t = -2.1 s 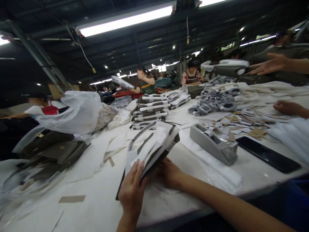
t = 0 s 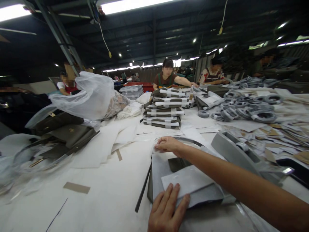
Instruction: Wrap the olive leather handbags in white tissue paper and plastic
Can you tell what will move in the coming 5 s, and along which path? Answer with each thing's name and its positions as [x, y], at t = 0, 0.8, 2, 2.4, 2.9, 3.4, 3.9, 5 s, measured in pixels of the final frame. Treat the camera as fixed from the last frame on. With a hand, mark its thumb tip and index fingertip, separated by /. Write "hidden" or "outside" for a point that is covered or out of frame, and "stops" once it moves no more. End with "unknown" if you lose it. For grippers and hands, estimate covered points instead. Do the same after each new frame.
olive handbag wrapped in tissue: [186, 180] [192, 181] [193, 185] [191, 183] [190, 183] [184, 182] [191, 181] [194, 183]
white tissue paper strip: [162, 150] [170, 198] [182, 227] [181, 222] [178, 210] [180, 218] [180, 218] outside
left hand: [179, 208]/[188, 196] [182, 207]/[187, 200] [170, 208]/[180, 194] [166, 209]/[180, 194] [167, 210]/[180, 194] [167, 208]/[179, 194] [162, 216]/[180, 194] [170, 215]/[181, 196]
right hand: [154, 147]/[157, 146] [181, 200]/[166, 179] [197, 231]/[189, 225] [192, 201]/[182, 190] [168, 161]/[172, 165] [171, 175]/[169, 177] outside [182, 206]/[179, 201]

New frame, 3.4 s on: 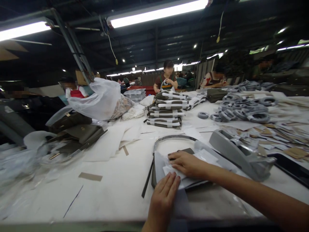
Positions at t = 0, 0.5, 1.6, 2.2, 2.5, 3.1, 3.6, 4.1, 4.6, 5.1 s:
olive handbag wrapped in tissue: [183, 169] [189, 168] [192, 170] [191, 170] [191, 170] [195, 172] [191, 170] [186, 169] [191, 169] [192, 169]
white tissue paper strip: [180, 197] [180, 197] [186, 214] [180, 212] [178, 213] outside [176, 178] [174, 173] [175, 173] [176, 172]
left hand: [169, 189]/[179, 178] [165, 196]/[180, 178] [172, 195]/[180, 179] [175, 193]/[181, 180] [174, 192]/[181, 180] [175, 194]/[182, 183] [169, 192]/[174, 182] [176, 192]/[179, 177] [176, 191]/[181, 176] [175, 189]/[181, 176]
right hand: [173, 165]/[170, 167] outside/[174, 227] [182, 188]/[179, 184] [199, 231]/[187, 219] [193, 231]/[180, 224] [198, 227]/[184, 223] [174, 172]/[176, 173] [172, 164]/[172, 158] [243, 145]/[248, 149] [273, 143]/[272, 149]

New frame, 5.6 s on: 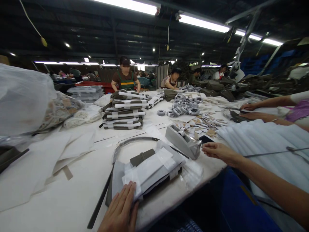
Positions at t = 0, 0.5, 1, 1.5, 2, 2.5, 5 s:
piece of clear tape: [199, 146] [176, 165] [125, 179] [126, 180] hidden hidden hidden
right hand: [201, 148]/[202, 149] [177, 162]/[177, 164] [133, 173]/[126, 179] [129, 175]/[127, 173] [125, 157]/[128, 156] [123, 170]/[128, 167] [191, 112]/[192, 112]

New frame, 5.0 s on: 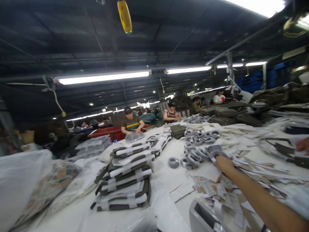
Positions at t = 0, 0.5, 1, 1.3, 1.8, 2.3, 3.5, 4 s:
coiled strap in plastic wrap: [213, 152] [213, 150] [189, 172] outside outside outside outside outside
brown and white cardboard strip: hidden hidden hidden hidden hidden hidden [222, 196] [213, 213]
right hand: [213, 159]/[215, 158] [211, 154]/[214, 156] [194, 170]/[190, 177] outside outside outside [223, 210]/[214, 208] [211, 215]/[215, 228]

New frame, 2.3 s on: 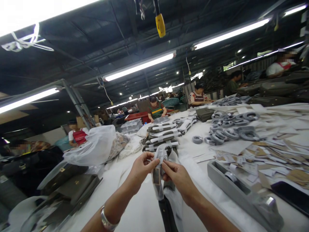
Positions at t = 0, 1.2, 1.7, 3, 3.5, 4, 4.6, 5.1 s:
olive handbag wrapped in tissue: [168, 197] [180, 184] [174, 190] [170, 193] [168, 191] [169, 200] [167, 200] [166, 210]
coiled strap in plastic wrap: [163, 166] [167, 169] [163, 168] [165, 164] [169, 164] [165, 168] [164, 170] [163, 175]
brown and white cardboard strip: hidden [239, 160] [223, 159] [180, 182] [178, 182] [159, 163] [160, 169] [154, 167]
left hand: [161, 158]/[158, 158] [167, 166]/[160, 160] [161, 163]/[159, 159] [164, 166]/[164, 158] [166, 167]/[164, 161] [164, 168]/[166, 162] [161, 168]/[151, 155] [161, 170]/[160, 170]
right hand: [161, 162]/[156, 165] [238, 167]/[230, 165] [221, 159]/[223, 167] [161, 170]/[160, 175] [165, 172]/[163, 172] [163, 163]/[160, 171] [163, 166]/[161, 176] [168, 177]/[160, 167]

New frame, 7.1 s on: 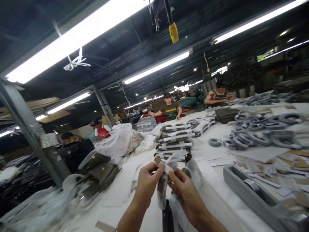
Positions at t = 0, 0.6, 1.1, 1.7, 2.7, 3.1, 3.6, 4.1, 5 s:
olive handbag wrapped in tissue: [176, 206] [176, 203] [191, 186] [184, 198] [183, 196] [183, 197] [178, 191] [175, 194] [179, 196]
coiled strap in plastic wrap: [167, 173] [170, 170] [171, 169] [167, 175] [165, 178] [164, 176] [168, 177] [169, 178] [172, 182]
brown and white cardboard strip: [163, 164] [167, 169] [170, 171] [168, 172] [165, 173] [164, 172] [171, 173] [170, 175] [174, 178]
piece of clear tape: hidden hidden hidden hidden [295, 209] outside [183, 190] [175, 178] hidden
left hand: [165, 164]/[166, 170] [166, 167]/[167, 169] [170, 178]/[169, 165] [167, 174]/[164, 167] [165, 173]/[160, 166] [163, 172]/[158, 165] [169, 175]/[166, 169] [169, 179]/[167, 172] [173, 183]/[170, 176]
right hand: [170, 170]/[165, 168] [168, 169]/[168, 172] [172, 170]/[169, 171] [172, 174]/[169, 175] outside/[307, 217] outside [185, 185]/[185, 190] [173, 180]/[173, 182] [174, 181]/[172, 181]

